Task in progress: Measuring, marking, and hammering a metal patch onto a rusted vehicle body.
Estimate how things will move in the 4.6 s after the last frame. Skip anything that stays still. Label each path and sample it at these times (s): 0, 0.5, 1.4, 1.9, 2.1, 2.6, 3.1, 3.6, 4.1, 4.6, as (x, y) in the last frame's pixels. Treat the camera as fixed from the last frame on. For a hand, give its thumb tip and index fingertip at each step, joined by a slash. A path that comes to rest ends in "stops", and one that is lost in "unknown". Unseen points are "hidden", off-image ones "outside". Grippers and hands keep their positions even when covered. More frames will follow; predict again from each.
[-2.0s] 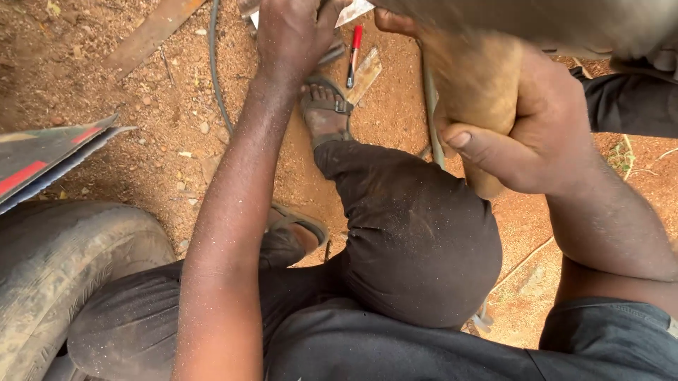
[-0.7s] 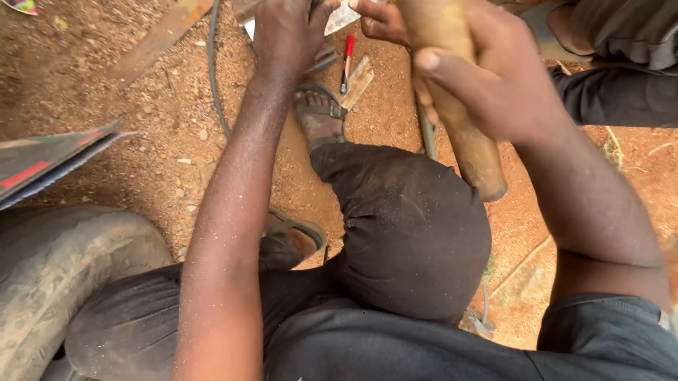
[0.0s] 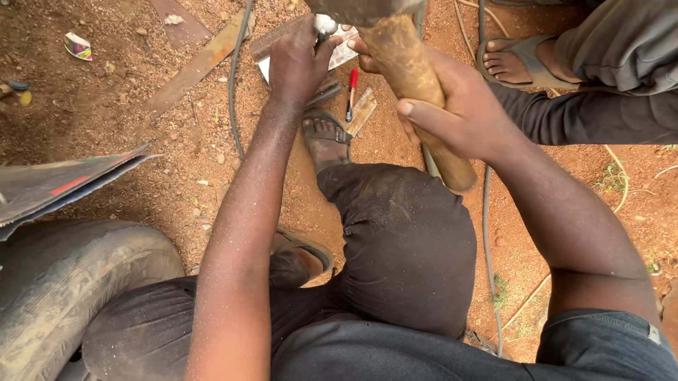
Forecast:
sledgehammer with wooden handle: (408, 69) (396, 126) (393, 123) (380, 63) (389, 55) (373, 68) (362, 64) (361, 56) (371, 64) (363, 62)
blue steel chisel: (322, 34) (222, 82) (300, 31) (311, 37) (298, 26) hidden hidden hidden (297, 36) (299, 39)
left hand: (340, 39)/(320, 28) (233, 73)/(228, 71) (316, 33)/(295, 16) (324, 37)/(305, 14) (314, 33)/(295, 14) (315, 29)/(306, 23) (315, 32)/(302, 33) (316, 34)/(299, 29) (315, 35)/(297, 31) (314, 34)/(301, 36)
right hand: (398, 103)/(392, 68) (402, 145)/(402, 136) (404, 159)/(406, 146) (385, 92)/(388, 69) (388, 86)/(391, 79) (372, 93)/(371, 48) (359, 93)/(359, 50) (360, 92)/(360, 52) (367, 99)/(365, 66) (366, 99)/(362, 75)

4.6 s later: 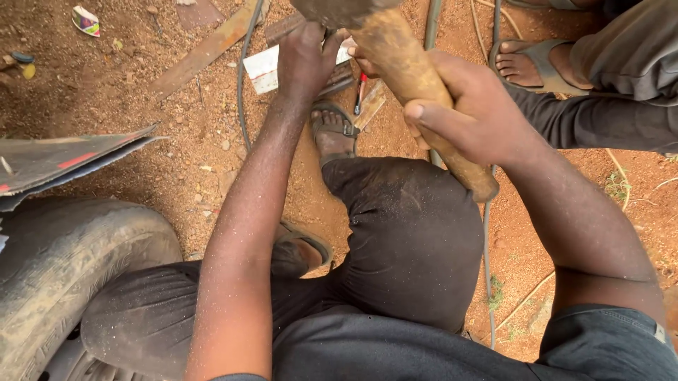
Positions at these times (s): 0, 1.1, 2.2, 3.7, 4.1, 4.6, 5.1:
sledgehammer with wooden handle: (405, 69) (403, 112) (426, 103) (430, 96) (414, 81) (404, 89) (401, 88)
blue steel chisel: (325, 37) (238, 117) (243, 67) (330, 38) (325, 38) hidden hidden
left hand: (342, 33)/(328, 34) (250, 86)/(244, 89) (256, 55)/(249, 41) (337, 46)/(324, 45) (340, 44)/(329, 22) (341, 40)/(333, 38) (338, 42)/(328, 32)
right hand: (406, 107)/(400, 82) (411, 148)/(409, 125) (431, 136)/(426, 129) (432, 145)/(428, 109) (407, 104)/(411, 97) (401, 114)/(412, 102) (406, 116)/(408, 91)

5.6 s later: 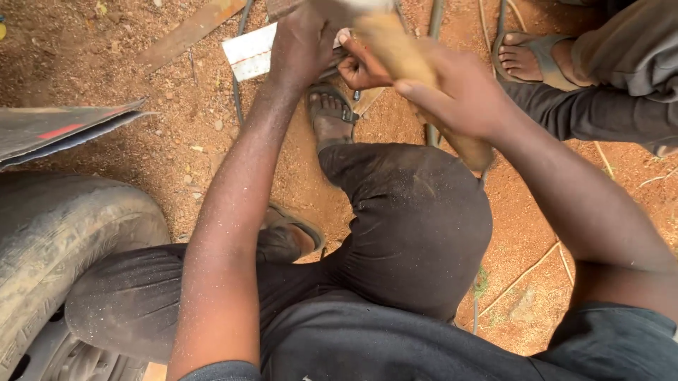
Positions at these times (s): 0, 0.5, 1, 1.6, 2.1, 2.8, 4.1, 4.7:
sledgehammer with wooden handle: (403, 58) (398, 56) (374, 56) (395, 70) (379, 59) (391, 59) (374, 57) (362, 57)
blue steel chisel: hidden (315, 19) hidden hidden hidden (304, 24) (300, 24) hidden
left hand: (332, 21)/(325, 14) (330, 23)/(316, 7) (314, 30)/(308, 21) (305, 30)/(305, 23) (318, 31)/(306, 19) (314, 34)/(299, 13) (310, 30)/(298, 17) (303, 30)/(295, 24)
right hand: (404, 93)/(409, 70) (396, 83)/(404, 71) (374, 88)/(377, 59) (389, 101)/(393, 75) (384, 88)/(383, 64) (396, 95)/(394, 65) (376, 83)/(379, 64) (361, 79)/(376, 62)

